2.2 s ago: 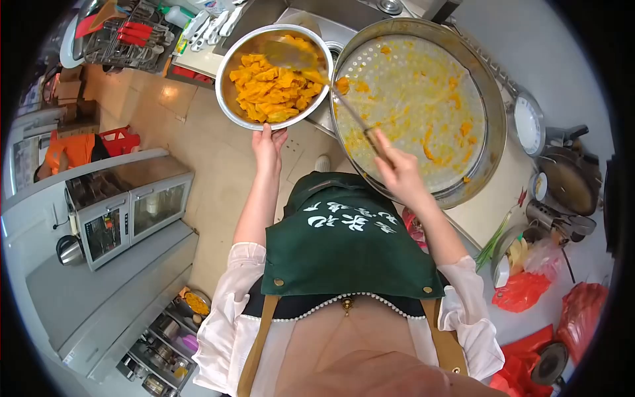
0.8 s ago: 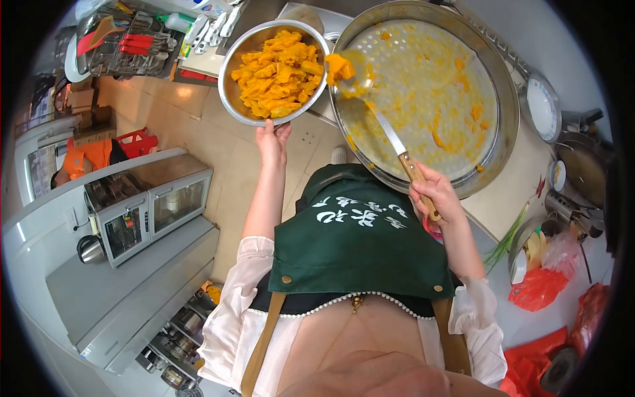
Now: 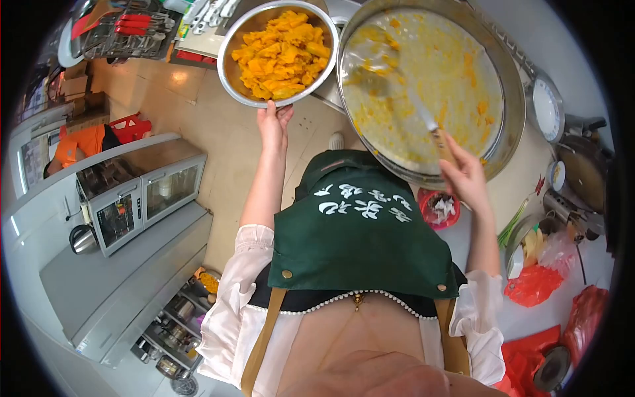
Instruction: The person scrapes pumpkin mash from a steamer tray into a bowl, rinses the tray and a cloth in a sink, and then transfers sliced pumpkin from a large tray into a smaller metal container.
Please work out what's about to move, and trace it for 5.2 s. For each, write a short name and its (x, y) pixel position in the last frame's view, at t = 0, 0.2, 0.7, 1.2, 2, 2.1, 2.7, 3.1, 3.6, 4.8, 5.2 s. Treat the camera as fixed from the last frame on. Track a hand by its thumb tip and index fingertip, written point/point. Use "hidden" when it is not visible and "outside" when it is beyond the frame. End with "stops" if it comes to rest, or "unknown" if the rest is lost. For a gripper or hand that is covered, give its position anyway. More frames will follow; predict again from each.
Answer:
metal spatula with wooden handle: (419, 107) (430, 138) (412, 162) (428, 155) (411, 160) (411, 159) (313, 81) (432, 112) (503, 176) (439, 162) (451, 179)
left hand: (269, 101)/(273, 95) (270, 101)/(273, 97) (269, 101)/(273, 97) (268, 101)/(271, 97) (270, 101)/(273, 98) (270, 101)/(274, 98) (270, 99)/(274, 97) (270, 101)/(274, 98) (266, 101)/(276, 100) (358, 116)/(359, 102) (360, 115)/(360, 103)
right hand: (442, 164)/(444, 135) (456, 193)/(454, 166) (441, 227)/(442, 194) (455, 203)/(444, 176) (434, 211)/(427, 183) (443, 210)/(431, 185) (362, 138)/(353, 106) (450, 174)/(451, 145) (514, 219)/(515, 201) (430, 191)/(426, 191) (458, 209)/(451, 202)

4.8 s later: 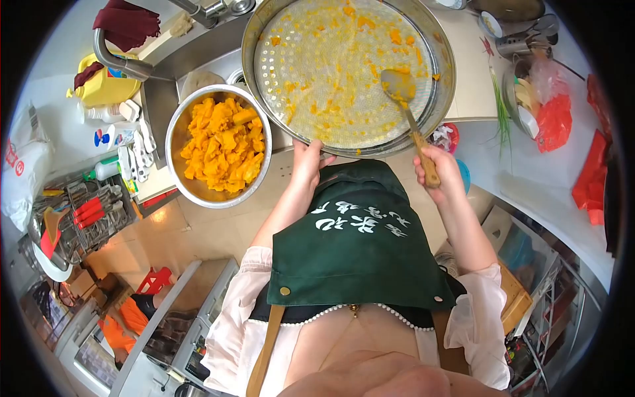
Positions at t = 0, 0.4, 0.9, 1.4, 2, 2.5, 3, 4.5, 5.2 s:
metal spatula with wooden handle: (410, 119) (430, 123) (444, 93) (449, 116) (454, 69) (466, 50) (464, 49) (459, 68) (393, 20)
left hand: (320, 142)/(311, 130) (321, 140)/(311, 130) (322, 140)/(313, 130) (322, 141)/(311, 130) (320, 141)/(313, 132) (404, 105)/(405, 99) (425, 93)/(423, 90) (429, 99)/(427, 98) (430, 101)/(427, 100)
right hand: (424, 148)/(420, 150) (456, 141)/(446, 141) (464, 114)/(453, 111) (475, 148)/(464, 142) (484, 90)/(475, 92) (491, 89)/(483, 73) (488, 88)/(482, 69) (494, 82)/(480, 84) (426, 32)/(416, 34)

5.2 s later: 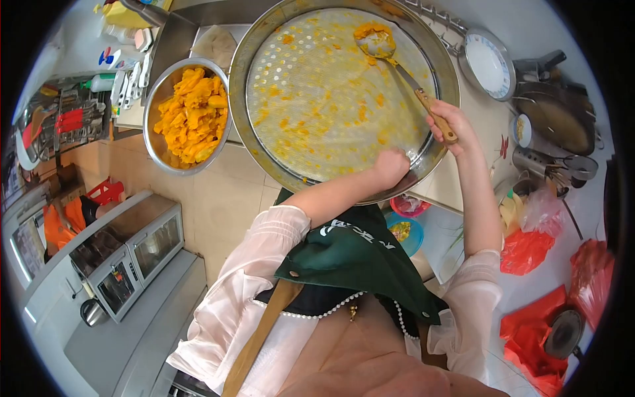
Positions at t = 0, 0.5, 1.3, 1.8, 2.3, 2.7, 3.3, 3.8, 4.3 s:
metal spatula with wooden handle: (407, 77) (364, 73) (218, 127) (430, 99) (396, 125) (402, 107) (417, 155) (323, 168) (391, 75)
left hand: (401, 170)/(399, 167) (370, 171)/(371, 164) (251, 177)/(248, 171) (261, 158)/(244, 142) stops
right hand: (433, 107)/(424, 102) (401, 150)/(398, 113) (273, 167)/(257, 137) (428, 152)/(439, 131) (400, 172)/(403, 154) (399, 153)/(407, 134) (411, 200)/(419, 180) (346, 218)/(342, 197) (389, 120)/(396, 105)

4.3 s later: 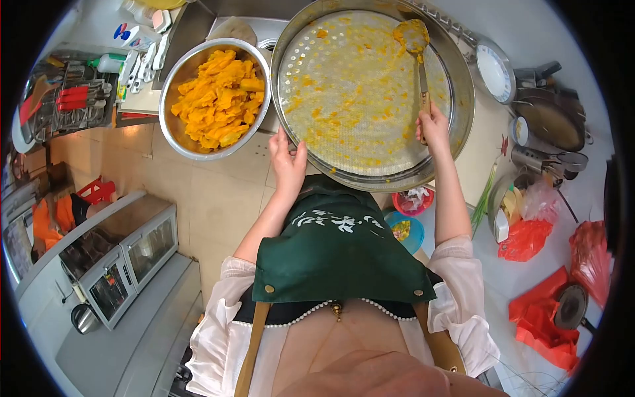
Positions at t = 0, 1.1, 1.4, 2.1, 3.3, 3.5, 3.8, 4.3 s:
metal spatula with wooden handle: (422, 75) (353, 64) (333, 93) (249, 98) (348, 56) (330, 63) (321, 83) (288, 104)
right hand: (420, 115)/(423, 102) (361, 102)/(362, 85) (350, 125)/(345, 116) (299, 147)/(292, 119) (341, 86)/(338, 83) (323, 92)/(321, 90) (330, 111)/(329, 108) (347, 182)/(327, 145)

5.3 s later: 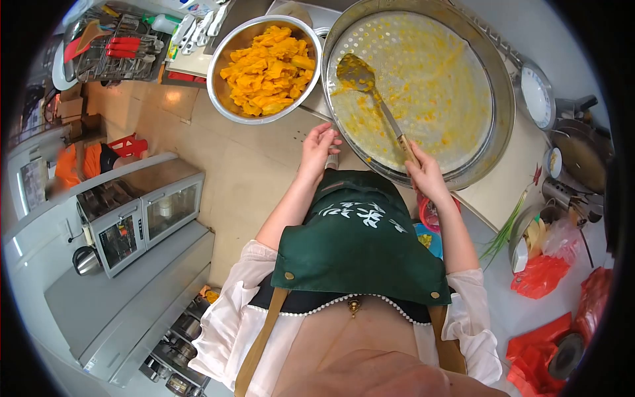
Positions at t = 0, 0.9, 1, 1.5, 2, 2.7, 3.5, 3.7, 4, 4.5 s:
metal spatula with wooden handle: (387, 113) (419, 159) (418, 138) (421, 140) (411, 157) (430, 148) (431, 171) (420, 167) (412, 156) (415, 153)
left hand: (331, 130)/(331, 125) (339, 140)/(338, 136) (338, 140)/(338, 136) (329, 146)/(329, 143) (331, 145)/(331, 144) (331, 148)/(330, 145) (327, 150)/(327, 149) (325, 149)/(325, 148) stops
right hand: (407, 163)/(409, 141) (442, 204)/(438, 181) (442, 187)/(439, 164) (448, 183)/(443, 160) (440, 198)/(428, 178) (463, 197)/(448, 176) (464, 206)/(450, 188) (453, 199)/(439, 184) (442, 193)/(428, 175) (453, 203)/(438, 181)

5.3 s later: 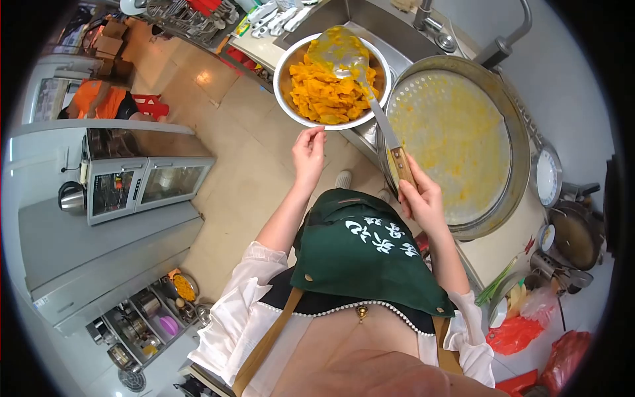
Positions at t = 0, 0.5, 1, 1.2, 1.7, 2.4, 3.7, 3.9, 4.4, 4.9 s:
metal spatula with wooden handle: (382, 122) (375, 124) (372, 118) (380, 117) (388, 117) (371, 126) (395, 118) (388, 118) (389, 115) (380, 111)
left hand: (321, 134)/(323, 129) (350, 122)/(375, 104) (339, 96)/(362, 78) (327, 92)/(347, 71) (332, 94)/(327, 67) (337, 81)/(366, 65) (327, 75)/(321, 48) (338, 87)/(332, 62) (324, 78)/(312, 52) (350, 111)/(373, 95)
right hand: (401, 180)/(404, 153) (388, 175)/(393, 151) (385, 181)/(391, 156) (389, 180)/(397, 156) (399, 177)/(407, 153) (385, 190)/(391, 164) (403, 186)/(413, 161) (401, 182)/(410, 158) (402, 177)/(411, 154) (406, 170)/(405, 148)

